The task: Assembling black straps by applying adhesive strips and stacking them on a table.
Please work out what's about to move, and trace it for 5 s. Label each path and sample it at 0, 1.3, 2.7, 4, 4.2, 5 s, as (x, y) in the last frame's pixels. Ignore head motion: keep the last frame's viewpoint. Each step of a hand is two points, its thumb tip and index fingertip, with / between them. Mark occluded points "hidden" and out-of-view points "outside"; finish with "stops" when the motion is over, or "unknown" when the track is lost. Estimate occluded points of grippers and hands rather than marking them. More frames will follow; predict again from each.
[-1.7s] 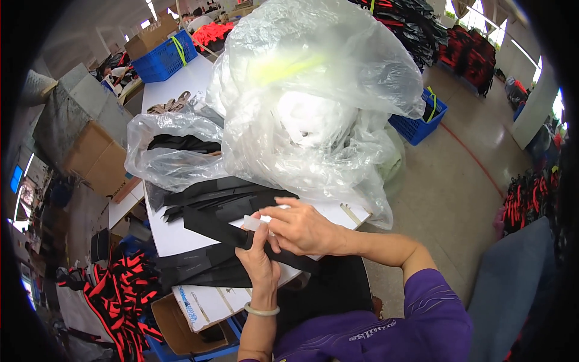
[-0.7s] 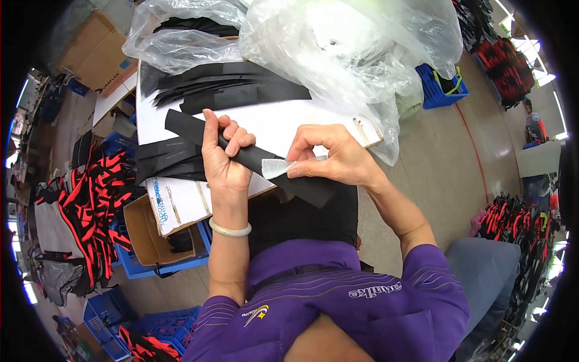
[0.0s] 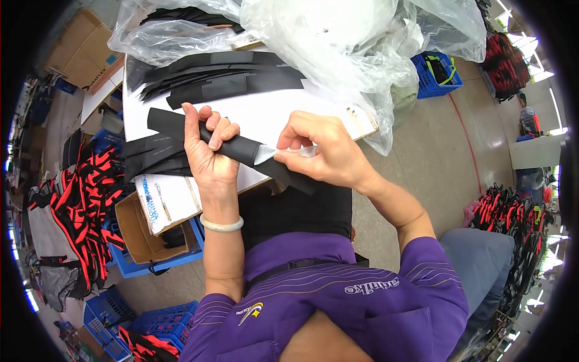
black fabric strap: (233, 148) (235, 145) (251, 136) (292, 147) (292, 148) (286, 153)
left hand: (182, 106)/(203, 114) (194, 106)/(214, 116) (253, 121)/(284, 112) (302, 167)/(309, 142) stops
right hand: (282, 159)/(289, 148) (264, 174)/(256, 152) (305, 158)/(307, 145) (331, 154)/(328, 142) stops

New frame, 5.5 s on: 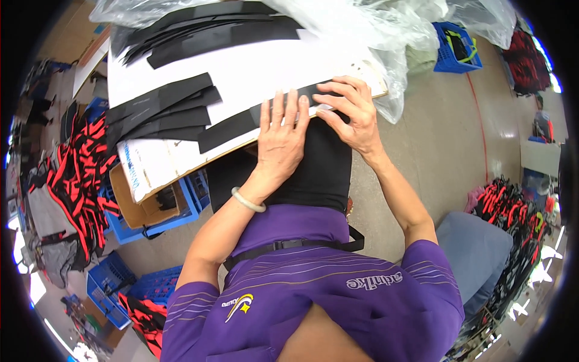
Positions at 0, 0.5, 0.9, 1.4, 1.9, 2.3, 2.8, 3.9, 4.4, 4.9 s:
black fabric strap: (273, 110) (281, 109) (275, 106) (276, 112) (283, 105) (284, 109) (199, 99) (147, 104) stops
black fabric strap: (213, 39) (213, 39) (213, 39) (213, 39) (213, 39) (213, 39) (213, 39) (196, 62) (191, 65) (206, 75)
left hand: (298, 129)/(305, 100) (297, 132)/(302, 101) (292, 131)/(302, 99) (293, 130)/(302, 101) (300, 124)/(305, 98) (303, 123)/(309, 104) (207, 113)/(209, 99) (186, 67)/(198, 45) (173, 57)/(191, 51) (176, 56)/(199, 57)
right hand: (316, 115)/(316, 101) (330, 92)/(335, 75) (334, 91)/(346, 82) (339, 89)/(351, 80) (344, 84)/(351, 76) (341, 85)/(345, 78) (361, 77)/(361, 71) (236, 78)/(233, 72) (245, 99)/(252, 98) (242, 88)/(246, 84)

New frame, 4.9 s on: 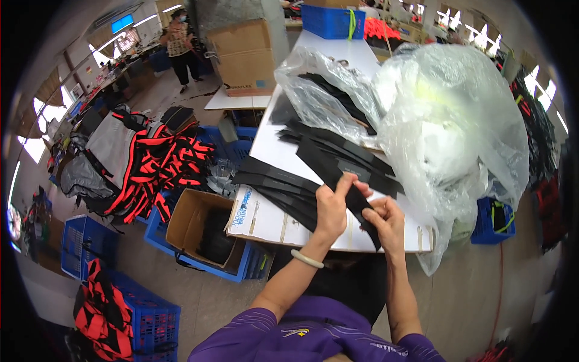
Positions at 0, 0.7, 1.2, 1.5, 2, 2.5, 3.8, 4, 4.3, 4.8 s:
black fabric strap: (348, 192) (351, 193) (342, 200) (346, 209) (356, 203) (346, 209) (340, 210) (336, 207) stops
white foam strip: hidden hidden hidden hidden (382, 203) (373, 219) (360, 227) hidden hidden hidden
left hand: (351, 173)/(359, 182) (360, 176)/(368, 191) (342, 172)/(345, 192) (348, 187)/(348, 204) (381, 204)/(380, 200) (375, 215)/(367, 213) (332, 176)/(341, 195) (327, 174)/(337, 194) (321, 171)/(333, 190) (359, 197)/(356, 208)
right hand: (365, 212)/(366, 211) (363, 217)/(371, 210) (415, 157)/(418, 158) (417, 148)/(420, 149) (385, 222)/(389, 220) (372, 226)/(378, 220) (362, 237)/(370, 233) (354, 234)/(361, 228) (346, 247)/(351, 226) (351, 254)/(360, 241)

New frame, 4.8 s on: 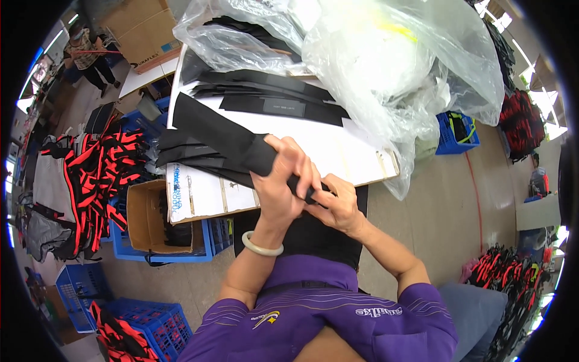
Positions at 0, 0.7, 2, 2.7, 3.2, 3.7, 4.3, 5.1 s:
black fabric strap: (267, 161) (286, 164) (329, 173) (325, 175) (319, 178) stops
left hand: (285, 147)/(287, 161) (287, 147)/(311, 136) (331, 202)/(341, 175) (326, 195)/(340, 174) (329, 202)/(340, 173) unknown
right hand: (304, 208)/(308, 192) (326, 183)/(327, 178) (349, 181)/(349, 173) (353, 188)/(353, 179) (354, 189)/(354, 179) (355, 187)/(354, 178) (354, 184)/(355, 178) (274, 186)/(277, 178)

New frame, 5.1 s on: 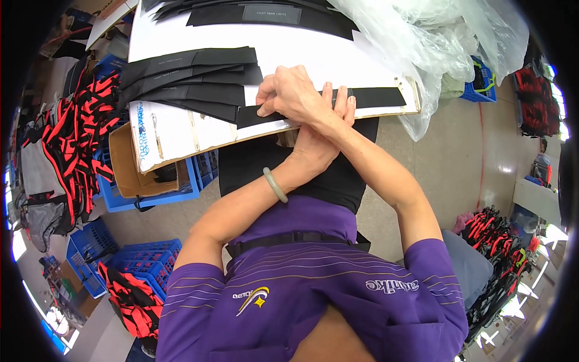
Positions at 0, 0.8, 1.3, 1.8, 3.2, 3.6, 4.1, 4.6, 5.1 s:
black fabric strap: (318, 101) (317, 121) (179, 60) stops
black fabric strap: (272, 14) (272, 14) (272, 14) outside (291, 21) (282, 33) (264, 74) (298, 27) (388, 100)
white foam strip: hidden hidden hidden hidden hidden hidden hidden (370, 10) (467, 80)
left hand: (346, 128)/(353, 100) (345, 141)/(350, 124) (188, 85)/(185, 72) (214, 60)/(205, 37) outside outside/(285, 27) (254, 29)/(262, 57) (345, 26)/(339, 16) (424, 117)/(415, 108)
right hand: (262, 111)/(265, 100) (321, 71)/(319, 70) (333, 52)/(329, 48) (281, 20)/(283, 17) (312, 64)/(336, 44) (318, 68)/(326, 59) outside (397, 24)/(386, 23) (478, 97)/(468, 90)

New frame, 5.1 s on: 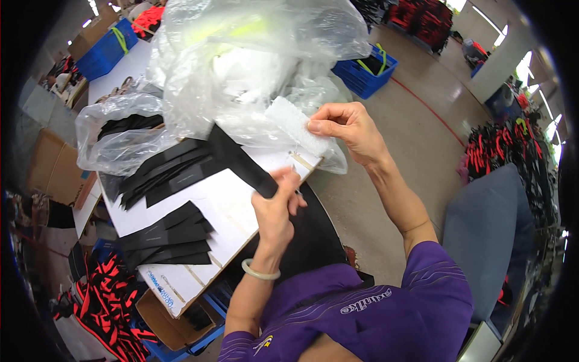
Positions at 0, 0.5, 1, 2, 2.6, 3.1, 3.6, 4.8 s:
black fabric strap: (270, 188) (285, 187) (268, 189) (260, 201) (252, 203) (246, 206) (234, 208) (235, 211)
white foam strip: (298, 126) (324, 137) (292, 164) (288, 178) (276, 188) (272, 195) (276, 216) (263, 219)
left hand: (298, 176)/(295, 173) (311, 173)/(308, 183) (289, 170)/(284, 182) (284, 186)/(277, 195) (276, 183)/(273, 171) (266, 186)/(264, 184) (185, 181)/(209, 191) (189, 187)/(213, 198)
right hand: (311, 127)/(307, 128) (339, 137)/(335, 138) (331, 154)/(332, 161) (310, 179)/(319, 185) (285, 187)/(288, 180) (277, 203)/(281, 191) (286, 229)/(290, 212) (272, 220)/(276, 214)

